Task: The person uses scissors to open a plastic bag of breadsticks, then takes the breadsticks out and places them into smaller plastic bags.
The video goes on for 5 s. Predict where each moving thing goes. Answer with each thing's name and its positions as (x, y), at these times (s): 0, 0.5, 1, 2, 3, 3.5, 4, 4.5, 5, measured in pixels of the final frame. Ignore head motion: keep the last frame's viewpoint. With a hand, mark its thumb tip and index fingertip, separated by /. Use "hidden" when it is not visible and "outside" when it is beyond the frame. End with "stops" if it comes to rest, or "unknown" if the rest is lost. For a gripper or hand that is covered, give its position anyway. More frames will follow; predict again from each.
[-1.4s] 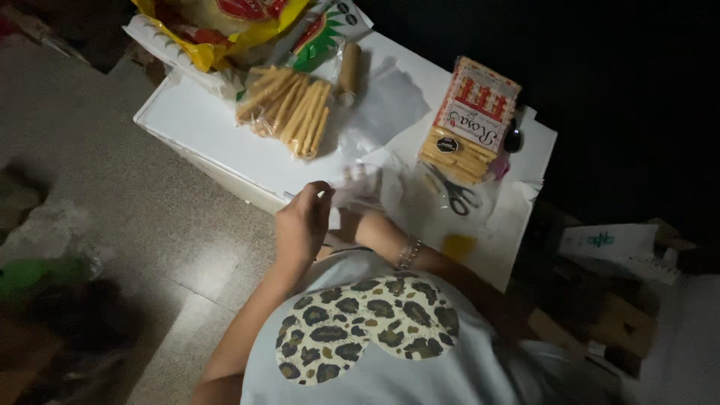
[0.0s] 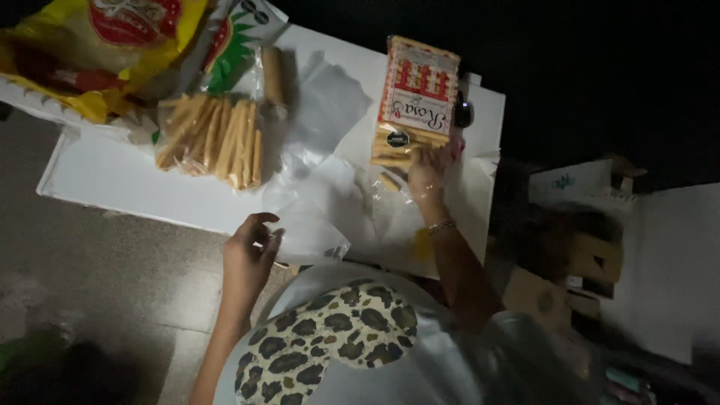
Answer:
small clear plastic bag: (309, 234) (313, 240) (315, 241) (328, 253) (320, 253) (312, 238) (314, 256) (318, 254) (322, 248)
bunch of breadsticks: hidden (409, 155) (393, 238) (323, 249) (318, 253) (313, 247) (310, 260) (312, 257) hidden
bunch of breadsticks: hidden hidden hidden hidden hidden hidden hidden (415, 159) (356, 242)
left hand: (281, 236)/(276, 221) (288, 239)/(285, 225) (294, 216)/(282, 204) (300, 218)/(309, 218) (300, 220)/(303, 218) (303, 219)/(306, 210) (293, 227)/(297, 224) (295, 226)/(298, 222) (307, 210)/(308, 207)
right hand: (413, 166)/(417, 151) (413, 165)/(411, 158) (408, 256)/(409, 248) (398, 216)/(402, 199) (417, 192)/(414, 184) (317, 247)/(310, 229) (413, 181)/(413, 163) (417, 162)/(417, 158) (374, 259)/(373, 251)

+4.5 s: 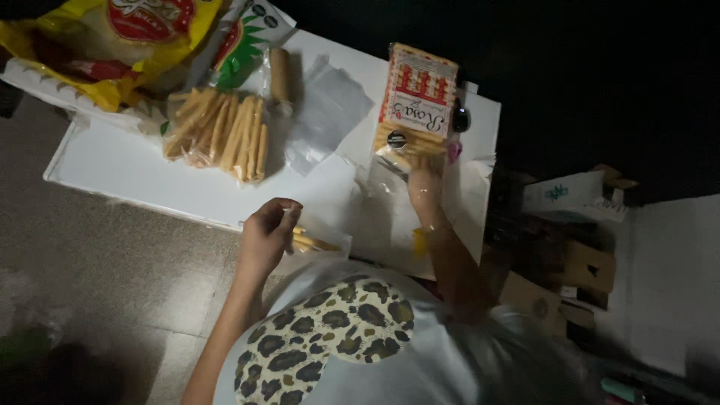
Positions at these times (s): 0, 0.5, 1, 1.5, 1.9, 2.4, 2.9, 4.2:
small clear plastic bag: (317, 240) (322, 234) (306, 226) (314, 235) (312, 234) (314, 232) (301, 232) (309, 242)
bunch of breadsticks: (414, 159) (354, 232) (301, 222) (310, 230) (307, 230) hidden hidden hidden
bunch of breadsticks: hidden hidden hidden hidden (411, 158) (370, 231) (318, 241) hidden
left hand: (297, 211)/(300, 208) (309, 196)/(309, 195) (285, 194)/(294, 194) (293, 199)/(299, 201) (290, 202)/(297, 203) (300, 195)/(302, 194) (285, 195)/(293, 199) (286, 204)/(294, 207)
right hand: (416, 161)/(416, 158) (372, 248)/(371, 241) (355, 219)/(354, 226) (400, 164)/(401, 151) (404, 166)/(406, 153) (382, 243)/(383, 237) (311, 250)/(321, 246) (414, 160)/(414, 146)

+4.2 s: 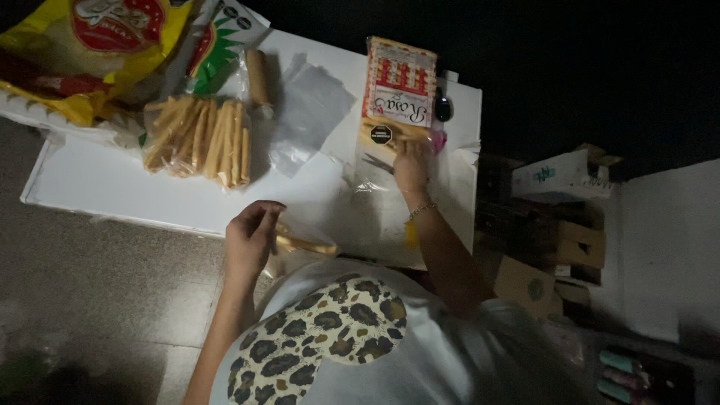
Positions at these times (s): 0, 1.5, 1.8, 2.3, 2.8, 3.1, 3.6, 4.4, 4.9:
small clear plastic bag: (302, 245) (303, 236) (312, 232) (309, 233) (306, 237) (309, 236) (306, 236) (284, 228) (295, 219)
bunch of breadsticks: (403, 141) (331, 225) (313, 216) hidden hidden hidden hidden hidden hidden
single breadstick: hidden hidden hidden hidden (388, 154) (386, 153) (395, 202) hidden hidden
left hand: (275, 209)/(284, 211) (282, 194)/(284, 191) (297, 196)/(305, 194) (279, 200)/(289, 199) (272, 205)/(283, 206) (286, 205)/(295, 204) (278, 200)/(288, 201) (245, 189)/(248, 183) (250, 197)/(254, 194)
right hand: (401, 154)/(400, 141) (331, 236)/(337, 232) (302, 214)/(309, 212) (379, 211)/(375, 219) (406, 162)/(412, 159) (397, 161)/(402, 153) (407, 210)/(413, 212) (324, 221)/(324, 220) (317, 244)/(319, 244)

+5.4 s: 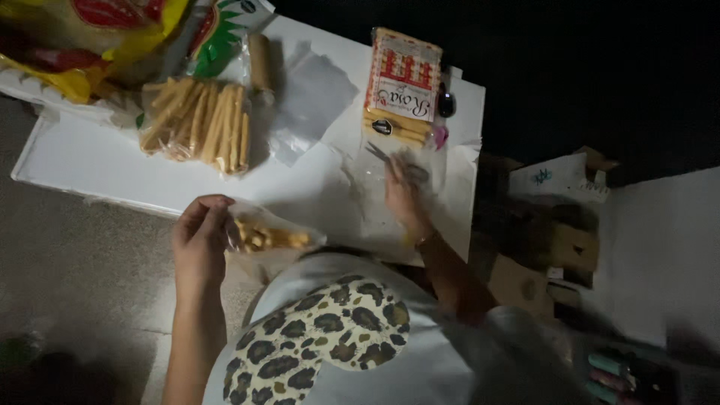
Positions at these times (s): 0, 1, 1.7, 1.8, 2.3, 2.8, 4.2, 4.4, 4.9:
small clear plastic bag: (271, 235) (283, 230) (304, 228) (300, 222) (277, 221) (275, 226) (269, 227) (275, 230) (300, 225)
bunch of breadsticks: hidden (398, 141) (328, 221) (315, 217) hidden hidden hidden hidden hidden
bunch of breadsticks: hidden hidden hidden hidden hidden hidden (390, 168) (391, 204) (307, 210)
left hand: (222, 202)/(232, 204) (234, 202)/(243, 201) (278, 182)/(280, 180) (283, 183)/(286, 180) (240, 179)/(247, 179) (236, 192)/(242, 191) (241, 194)/(244, 193) (254, 182)/(255, 180) (285, 172)/(289, 170)
right hand: (386, 179)/(384, 166) (397, 155)/(399, 130) (346, 236)/(331, 209) (317, 231)/(302, 205) (351, 204)/(341, 215) (404, 157)/(405, 145) (408, 183)/(403, 172) (412, 221)/(405, 211) (311, 207)/(323, 206)

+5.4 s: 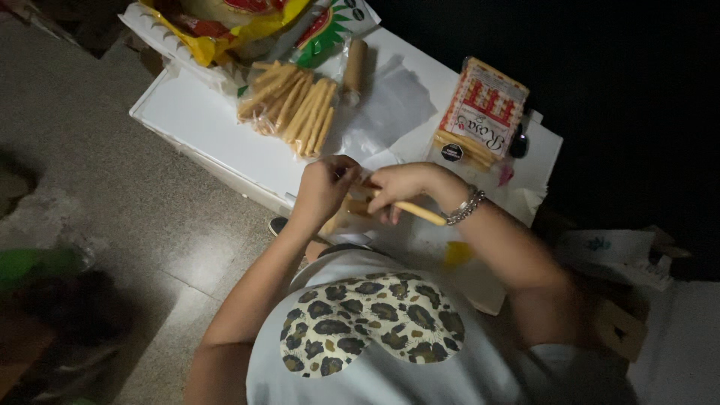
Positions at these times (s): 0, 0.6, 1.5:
small clear plastic bag: (351, 211) (347, 205) (332, 190)
left hand: (356, 171)/(361, 170) (336, 160)/(342, 159) (279, 159)/(277, 161)
right hand: (366, 214)/(371, 207) (351, 186)/(354, 177) (373, 180)/(372, 167)

